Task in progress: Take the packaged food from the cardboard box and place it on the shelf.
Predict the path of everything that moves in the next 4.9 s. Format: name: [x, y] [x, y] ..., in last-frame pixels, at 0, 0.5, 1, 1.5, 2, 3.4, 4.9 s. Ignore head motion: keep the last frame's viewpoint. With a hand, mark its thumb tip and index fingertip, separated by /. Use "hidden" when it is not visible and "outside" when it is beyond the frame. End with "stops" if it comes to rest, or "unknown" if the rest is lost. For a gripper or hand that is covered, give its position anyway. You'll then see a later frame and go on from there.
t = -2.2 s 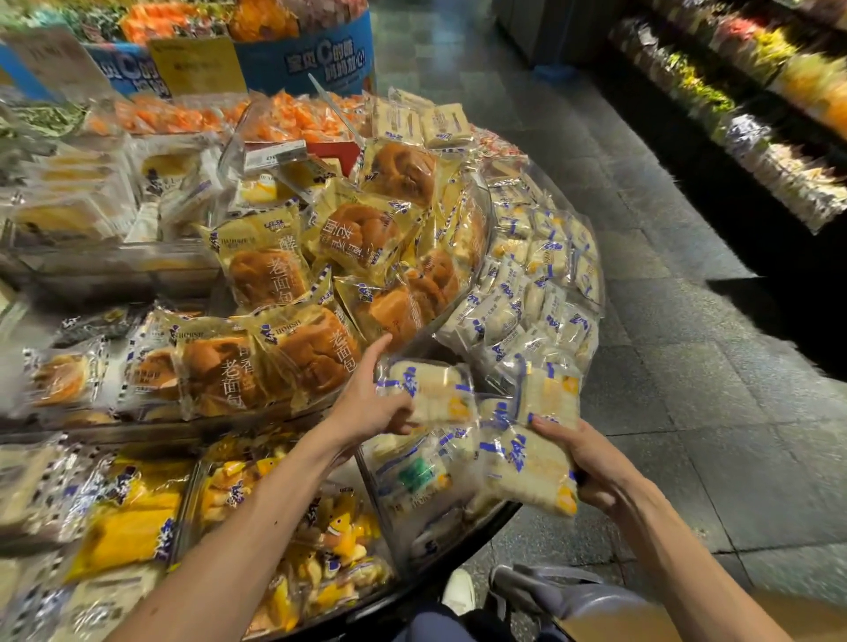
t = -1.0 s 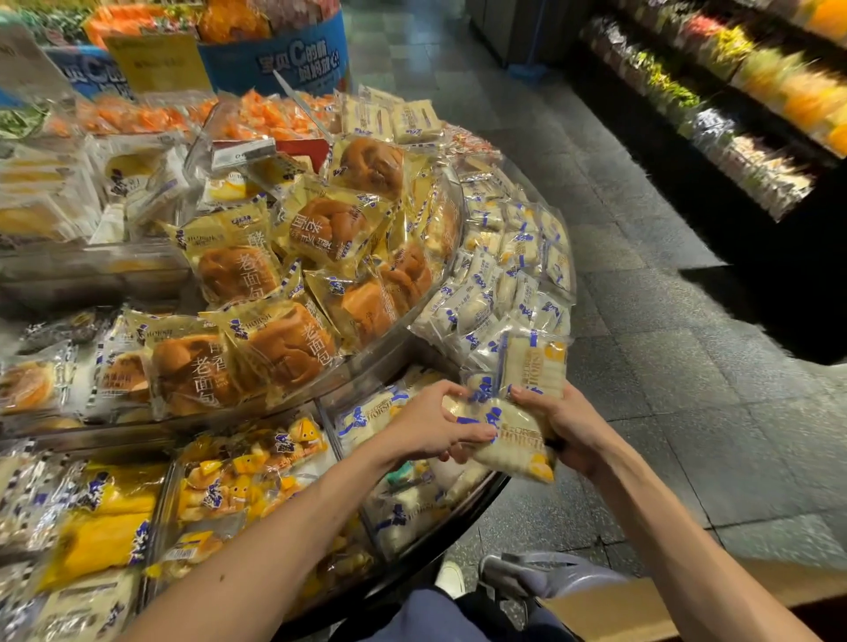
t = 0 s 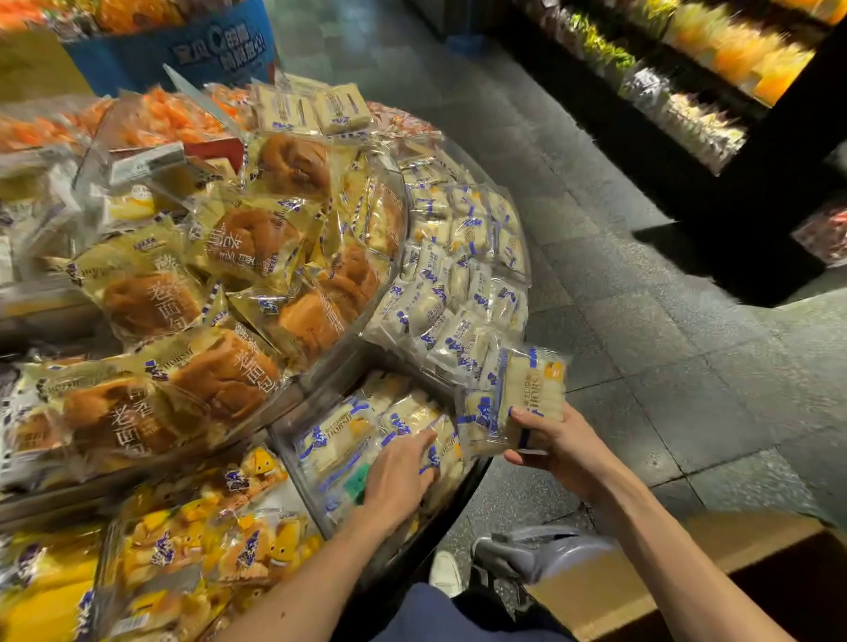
blue-and-white wrapped cake packet: [479, 418] [444, 430] [370, 381] [378, 390] [360, 392] hidden hidden
blue-and-white wrapped cake packet: [533, 389] [496, 401] [482, 397] [465, 401] [397, 424] hidden hidden
left hand: [437, 466]/[434, 426] [448, 419]/[444, 414] [362, 379]/[347, 383] [376, 392]/[342, 396] [402, 461]/[392, 460] [570, 480]/[561, 473] outside
right hand: [508, 413]/[505, 399] [478, 429]/[469, 417] [470, 416]/[465, 400] [454, 425]/[451, 413] [395, 430]/[380, 439] [607, 574]/[618, 573] outside

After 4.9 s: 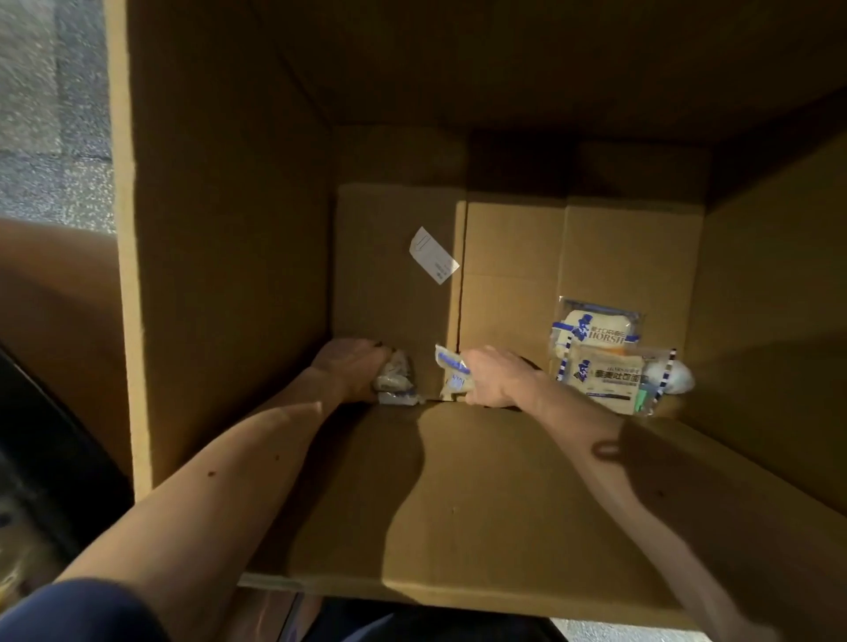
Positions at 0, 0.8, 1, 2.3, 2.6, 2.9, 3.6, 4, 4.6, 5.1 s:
white wrapped snack packet: [397, 389] [72, 284] hidden hidden hidden hidden hidden hidden outside outside
clear wrapped pale cake packet: [393, 367] [67, 155] hidden hidden outside outside outside outside outside outside
blue-and-white wrapped cake packet: [454, 371] [217, 51] hidden hidden hidden hidden hidden hidden hidden outside
left hand: [386, 397]/[386, 357] outside unknown
right hand: [467, 398]/[464, 374] [279, 228]/[261, 121] unknown

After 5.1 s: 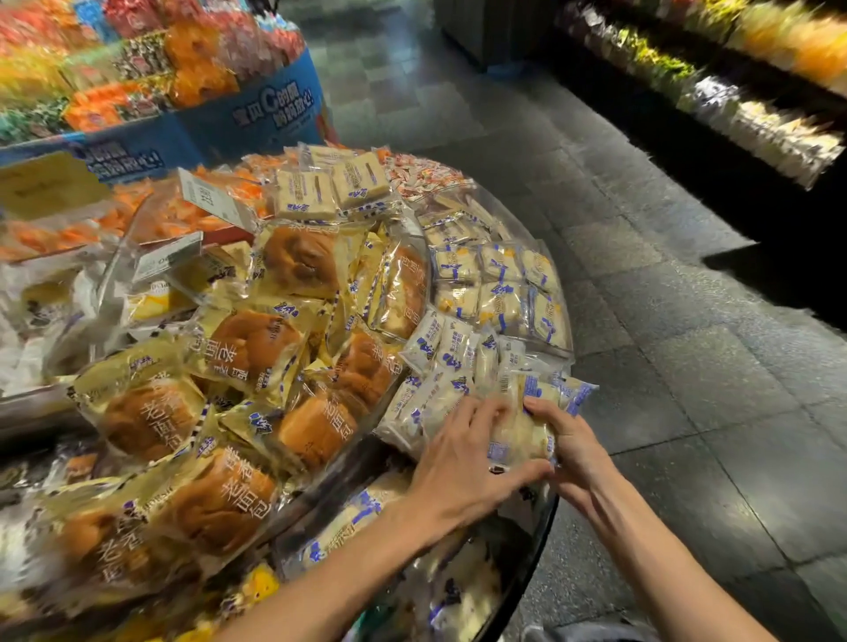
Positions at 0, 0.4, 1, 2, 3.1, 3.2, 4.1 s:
clear wrapped pale cake packet: [513, 426] [481, 431] [414, 402] [415, 385] stops
blue-and-white wrapped cake packet: [545, 410] [505, 431] [491, 415] [367, 549] [381, 599] hidden hidden
blue-and-white wrapped cake packet: [572, 397] [542, 402] [539, 384] [403, 473] [424, 557] [417, 562] [455, 313]
blue-and-white wrapped cake packet: hidden hidden hidden [425, 457] [457, 539] [459, 534] [544, 406]
left hand: [553, 464]/[517, 409] [483, 468]/[477, 385] [403, 380]/[402, 370] [355, 526]/[356, 462] [373, 582]/[374, 568] [398, 559]/[395, 535] [462, 341]/[466, 326]
right hand: [521, 406]/[504, 401] [482, 415]/[484, 402] [489, 392]/[479, 395] [374, 498]/[390, 498] [428, 506]/[406, 529] [430, 499]/[405, 520] [526, 380]/[514, 399]

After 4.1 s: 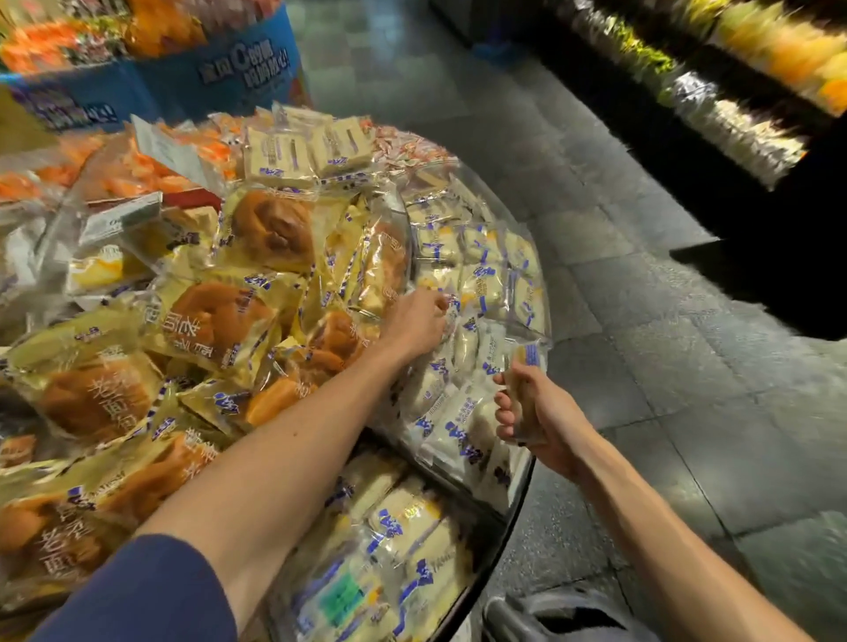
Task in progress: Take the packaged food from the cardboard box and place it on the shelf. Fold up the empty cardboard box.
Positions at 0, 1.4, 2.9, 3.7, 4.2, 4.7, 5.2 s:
left hand: [444, 323]/[448, 308] [472, 404]/[464, 394] outside outside outside outside outside
right hand: [508, 364]/[495, 383] [537, 465]/[545, 458] outside outside outside outside outside

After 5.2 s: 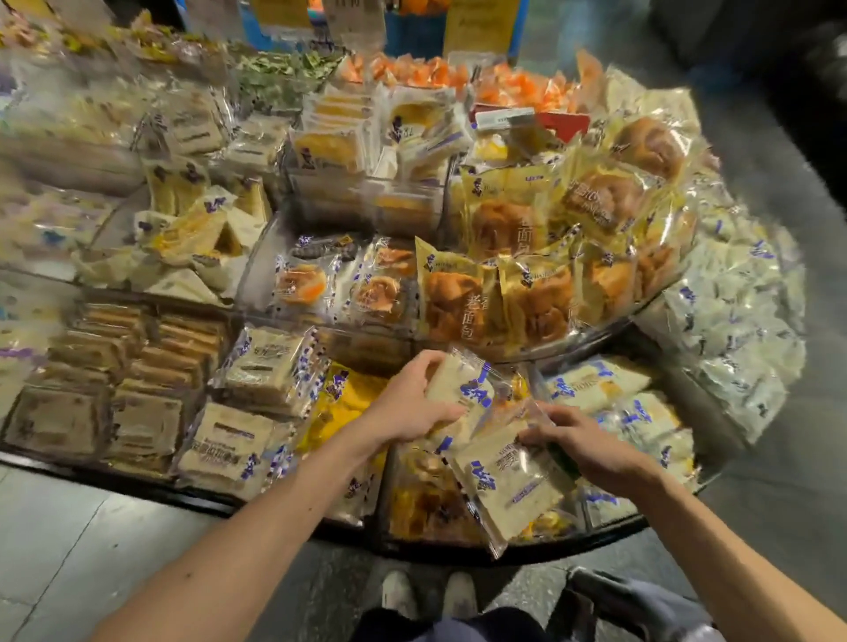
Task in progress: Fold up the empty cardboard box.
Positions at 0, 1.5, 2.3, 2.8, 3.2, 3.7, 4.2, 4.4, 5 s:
square toast packet with checkered edges: [513, 479] [427, 426] [268, 351] hidden hidden hidden hidden hidden hidden
left hand: [463, 411]/[453, 362] [414, 428]/[369, 394] [251, 346]/[246, 330] [638, 509]/[647, 476] outside outside outside outside unknown
right hand: [519, 437]/[512, 439] [445, 437]/[455, 406] [266, 372]/[302, 321] [619, 552]/[640, 539] outside outside unknown

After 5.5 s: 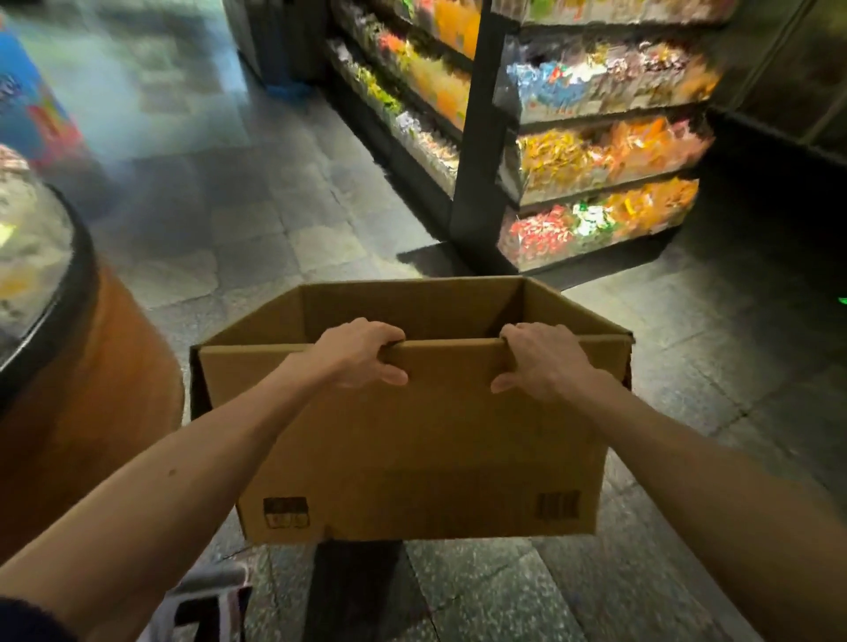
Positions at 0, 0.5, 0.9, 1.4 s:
large open cardboard box: [417, 408] [372, 199] [286, 149] [242, 165]
left hand: [411, 372]/[408, 355] [353, 202]/[341, 193] [282, 162]/[274, 162] [251, 190]/[246, 189]
right hand: [487, 380]/[500, 353] [400, 193]/[404, 178] [314, 153]/[310, 145] [277, 184]/[271, 178]

